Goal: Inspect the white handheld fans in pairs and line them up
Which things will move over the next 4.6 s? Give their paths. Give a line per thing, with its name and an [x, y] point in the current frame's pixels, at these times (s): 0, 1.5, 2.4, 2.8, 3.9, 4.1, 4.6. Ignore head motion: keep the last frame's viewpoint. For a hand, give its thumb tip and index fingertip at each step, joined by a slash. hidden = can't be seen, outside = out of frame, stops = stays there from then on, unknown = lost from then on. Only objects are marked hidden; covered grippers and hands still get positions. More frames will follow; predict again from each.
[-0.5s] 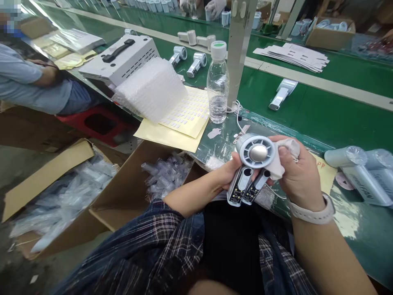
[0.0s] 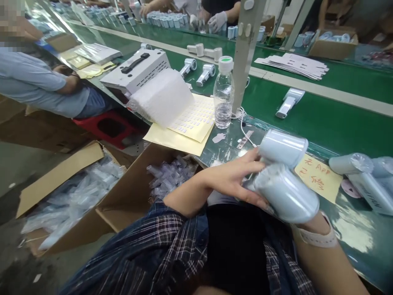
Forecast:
pale blue-white handheld fan: hidden [285, 169] [278, 162] [277, 163] [300, 176] [302, 180] [307, 186]
pale blue-white handheld fan: [286, 193] [336, 191] [323, 192] [326, 192] [356, 210] [373, 217] [354, 212]
right hand: [272, 179]/[270, 157] [311, 203]/[310, 191] [311, 200]/[304, 189] [328, 193]/[308, 187] [359, 204]/[324, 199] [379, 215]/[353, 202] [346, 200]/[332, 193]

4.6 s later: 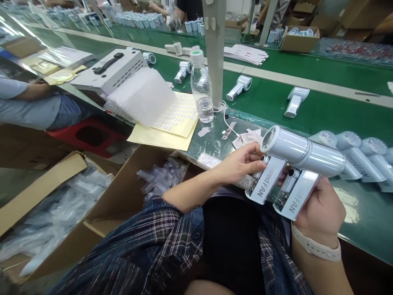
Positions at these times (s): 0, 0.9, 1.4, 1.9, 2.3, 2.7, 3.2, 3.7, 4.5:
pale blue-white handheld fan: [276, 160] [267, 187] [153, 129] [278, 115] [297, 127] [291, 131] stops
pale blue-white handheld fan: [312, 174] [316, 209] [342, 183] [376, 149] [316, 138] [317, 128] stops
pale blue-white handheld fan: [239, 87] [239, 87] [239, 87] [239, 87] [239, 87] [258, 86] [248, 99] [247, 122] [228, 131]
pale blue-white handheld fan: [296, 101] [296, 101] [296, 101] [296, 101] [296, 101] [296, 101] [288, 58] hidden [215, 115]
white charging cable: [229, 125] [229, 125] [229, 125] [229, 125] [229, 125] [229, 125] [229, 125] [263, 181] [241, 189]
left hand: [273, 167]/[262, 159] [269, 176]/[282, 175] [202, 116]/[217, 86] [275, 151]/[284, 108] [297, 133]/[282, 102] [257, 98]/[251, 90] [260, 111]/[258, 111] [236, 113]/[257, 126] [214, 125]/[243, 138]
right hand: [311, 168]/[300, 165] [280, 210]/[296, 186] unknown

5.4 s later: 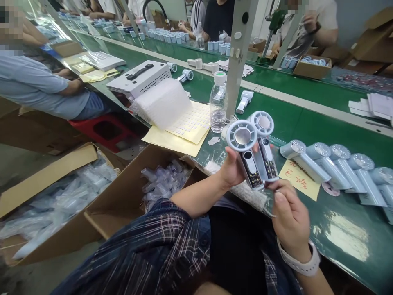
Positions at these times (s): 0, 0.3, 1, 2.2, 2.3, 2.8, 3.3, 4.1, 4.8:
pale blue-white handheld fan: [246, 151] [255, 153] [278, 158] [272, 156] [272, 158] [264, 154] [249, 154] [219, 147] [234, 154]
pale blue-white handheld fan: [264, 141] [309, 167] [314, 178] [311, 180] [310, 180] [311, 178] [276, 167] [238, 147] [260, 151]
small white wiping cloth: hidden hidden hidden hidden hidden hidden hidden [257, 166] [257, 177]
white charging cable: [266, 210] [243, 139] stops
right hand: [276, 185]/[271, 195] [276, 189]/[283, 174] [297, 193]/[294, 184] [300, 188]/[293, 178] [300, 188]/[293, 179] [298, 187]/[293, 181] [271, 175]/[271, 159] [258, 160]/[259, 159] [249, 171]/[263, 167]

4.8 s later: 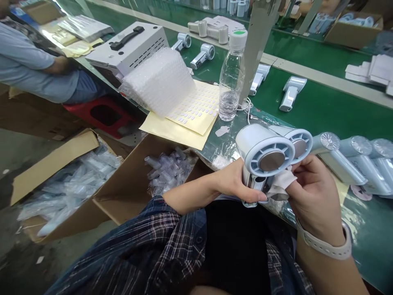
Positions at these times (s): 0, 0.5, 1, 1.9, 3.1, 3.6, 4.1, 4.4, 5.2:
pale blue-white handheld fan: [261, 160] [244, 149] [264, 159] [318, 175] [243, 146] [240, 138] [238, 132] [233, 135] hidden
pale blue-white handheld fan: [290, 152] [264, 149] [308, 173] outside [356, 69] [302, 51] hidden hidden outside
pale blue-white handheld fan: [292, 92] [292, 92] [292, 92] [292, 92] [292, 92] [292, 92] [292, 92] [340, 69] outside
pale blue-white handheld fan: [259, 79] [259, 79] [259, 79] [259, 79] [259, 79] [259, 79] [259, 79] [259, 79] [259, 142]
small white wiping cloth: [281, 183] [299, 155] hidden hidden [265, 159] [265, 159] [265, 159] [265, 159] hidden
left hand: [265, 208]/[279, 178] [253, 181]/[256, 158] [277, 192]/[274, 169] [312, 192]/[316, 165] [246, 138]/[249, 150] unknown
right hand: [271, 175]/[290, 171] [300, 147]/[312, 136] [291, 178]/[294, 166] [358, 223]/[334, 199] [333, 96]/[328, 101] [294, 67]/[300, 64] [308, 83]/[313, 82] [297, 109]/[302, 108] [285, 166]/[276, 148]

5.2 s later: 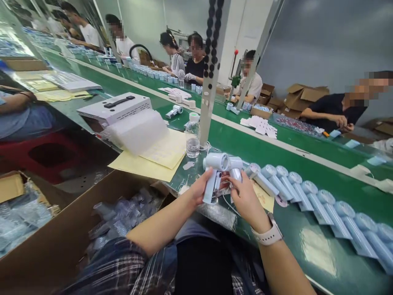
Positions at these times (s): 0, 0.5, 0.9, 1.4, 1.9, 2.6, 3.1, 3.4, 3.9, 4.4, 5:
pale blue-white handheld fan: [235, 170] [246, 189] [224, 182] [208, 167] [254, 191] [256, 192] [249, 196] [247, 192] [249, 194] [247, 195] [250, 197]
pale blue-white handheld fan: [214, 172] [224, 174] [216, 173] [211, 172] [222, 178] [235, 185] [231, 191] [232, 187] [227, 183] [227, 183] [245, 192]
white charging cable: [228, 203] [241, 218] [230, 230] [235, 215] [235, 215] hidden hidden hidden hidden hidden hidden
left hand: [214, 165]/[225, 173] [214, 174]/[233, 180] [203, 173]/[224, 183] [195, 172]/[218, 178] [221, 173]/[234, 180] [236, 208]/[235, 191] [234, 201]/[233, 195] [232, 199]/[232, 196] [232, 196]/[228, 189] [232, 194]/[225, 183] [232, 199]/[229, 192]
right hand: [231, 187]/[226, 175] [244, 200]/[245, 203] [227, 211]/[228, 225] [239, 203]/[236, 209] [250, 208]/[248, 200] [253, 208]/[249, 201] [251, 208]/[247, 204] [249, 203]/[245, 201] [253, 204]/[247, 199] [260, 202]/[244, 203] [267, 202]/[251, 196]

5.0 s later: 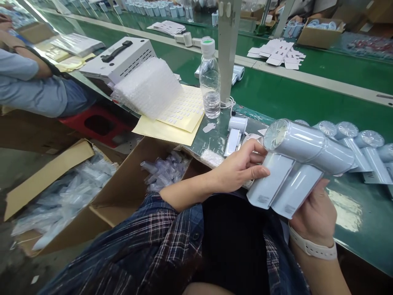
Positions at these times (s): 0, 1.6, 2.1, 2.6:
pale blue-white handheld fan: [313, 172] [313, 175] [320, 179] [318, 224]
pale blue-white handheld fan: [282, 157] [282, 160] [284, 166] [269, 192]
left hand: [275, 172]/[263, 159] [278, 174]/[277, 160] [283, 182]/[276, 165] [277, 189]/[289, 191]
right hand: [324, 175]/[294, 165] [317, 176]/[319, 163] [323, 180]/[312, 173] [309, 207]/[307, 202]

